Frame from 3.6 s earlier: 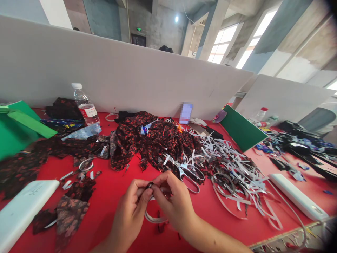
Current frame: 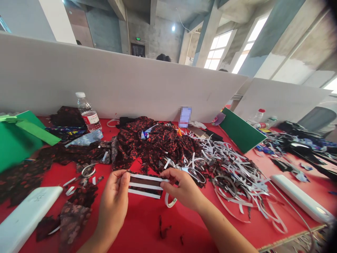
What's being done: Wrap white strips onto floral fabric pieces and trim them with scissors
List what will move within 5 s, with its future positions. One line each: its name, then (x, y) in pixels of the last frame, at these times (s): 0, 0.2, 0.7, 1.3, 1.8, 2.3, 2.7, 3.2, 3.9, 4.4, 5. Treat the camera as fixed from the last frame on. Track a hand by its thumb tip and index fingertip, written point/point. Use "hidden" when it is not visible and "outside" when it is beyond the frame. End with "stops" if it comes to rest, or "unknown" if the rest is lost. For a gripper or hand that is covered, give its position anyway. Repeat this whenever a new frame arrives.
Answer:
dark floral fabric piece with white strips: (145, 186) (146, 187) (152, 188) (155, 197) (148, 195) (143, 188) (150, 192) (150, 195) (153, 199) (154, 202) (153, 201)
left hand: (127, 174)/(128, 175) (129, 173)/(129, 174) (138, 177)/(141, 176) (152, 188)/(158, 186) (146, 186)/(152, 184) (140, 183)/(145, 180) (146, 186)/(150, 183) (147, 188)/(151, 186) (149, 192)/(153, 193) (153, 192)/(152, 196) (152, 191)/(150, 196)
right hand: (163, 184)/(160, 182) (164, 185)/(160, 184) (169, 186)/(165, 186) (162, 194)/(157, 192) (161, 188)/(157, 180) (162, 184)/(156, 179) (160, 189)/(160, 186) (160, 187)/(160, 188) (160, 188)/(160, 188) (160, 188)/(158, 191) (163, 188)/(164, 188)

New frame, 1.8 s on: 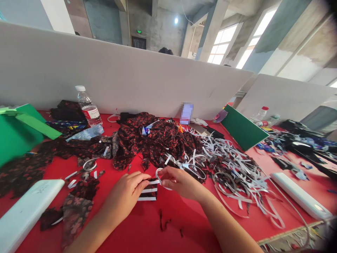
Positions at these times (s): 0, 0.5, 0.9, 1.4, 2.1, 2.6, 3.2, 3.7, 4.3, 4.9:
dark floral fabric piece with white strips: (149, 190) (145, 183) (151, 187) (151, 190) (154, 193) (155, 196) (154, 196) (154, 196) (156, 198) (156, 204)
left hand: (147, 180)/(153, 179) (141, 178)/(146, 175) (147, 181)/(151, 178) (149, 183)/(152, 181) (150, 187)/(154, 188) (154, 187)/(153, 190) (154, 186)/(151, 190) (154, 186)/(152, 191) (160, 190)/(155, 193) (161, 190)/(163, 193)
right hand: (162, 183)/(158, 176) (163, 179)/(157, 174) (161, 184)/(161, 181) (161, 182)/(161, 183) (161, 183)/(161, 183) (161, 183)/(159, 186) (165, 183)/(165, 183) (166, 187)/(167, 186) (169, 185)/(168, 186) (166, 187)/(167, 186)

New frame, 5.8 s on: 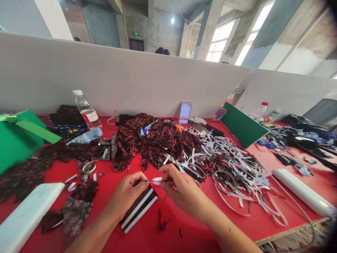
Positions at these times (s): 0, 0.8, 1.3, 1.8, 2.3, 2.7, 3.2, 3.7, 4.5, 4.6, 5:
dark floral fabric piece with white strips: (140, 208) (148, 194) (147, 205) (152, 206) (157, 205) (160, 202) (152, 197) (153, 189) stops
left hand: (150, 183)/(145, 189) (145, 175)/(146, 176) (146, 177)/(147, 187) (146, 178)/(145, 184) (149, 181)/(147, 186) (150, 183)/(151, 188) (148, 185)/(150, 187) (151, 193)/(152, 185) (151, 194)/(152, 187) stops
right hand: (165, 183)/(158, 175) (156, 173)/(155, 174) (155, 178)/(156, 185) (155, 177)/(158, 184) (157, 175)/(159, 183) (157, 174)/(159, 181) (155, 183)/(151, 186) (156, 185)/(154, 186) (156, 185)/(154, 187) stops

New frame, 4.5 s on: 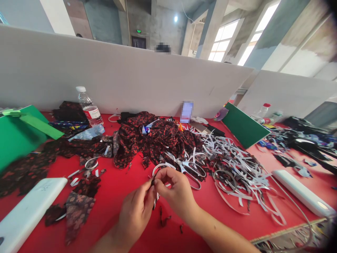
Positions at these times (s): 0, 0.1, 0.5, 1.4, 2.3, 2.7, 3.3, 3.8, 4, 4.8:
dark floral fabric piece with white strips: (155, 190) (155, 190) (155, 188) (154, 186) (156, 183) (154, 183) (152, 177) stops
left hand: (153, 191)/(154, 183) (154, 191)/(154, 183) (153, 192)/(154, 184) (153, 192)/(154, 183) (152, 189)/(153, 191) (151, 187)/(149, 189) (150, 190)/(152, 189) stops
right hand: (158, 182)/(156, 184) (158, 183)/(156, 184) (159, 184)/(157, 185) (159, 183)/(157, 185) (160, 184)/(159, 186) (160, 187)/(158, 188) (163, 187)/(160, 188) (161, 189)/(158, 186) (161, 189)/(158, 185) (163, 187)/(159, 189)

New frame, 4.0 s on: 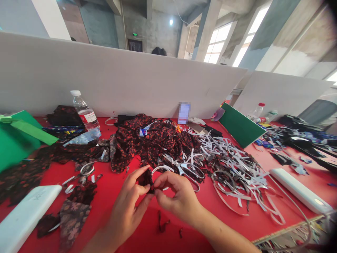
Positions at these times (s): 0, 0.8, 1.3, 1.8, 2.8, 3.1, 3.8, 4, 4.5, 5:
dark floral fabric piece with white strips: (147, 181) (147, 180) (147, 181) (150, 182) (149, 181) (148, 181) (149, 182) (150, 182) (153, 193) (155, 204)
right hand: (159, 194)/(155, 190) (160, 191)/(156, 194) (162, 193)/(157, 194) (159, 194)/(157, 193) (161, 193)/(158, 195) (162, 192)/(158, 193) (163, 195)/(160, 196) (163, 195)/(159, 194) (158, 189)/(153, 187) (156, 190)/(152, 192)

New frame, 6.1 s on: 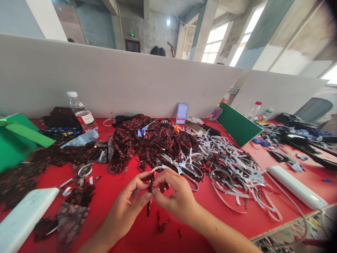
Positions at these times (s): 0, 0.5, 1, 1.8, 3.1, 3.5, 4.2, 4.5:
dark floral fabric piece with white strips: (150, 191) (149, 183) (149, 186) (151, 185) (150, 188) (151, 184) (151, 193) (153, 196)

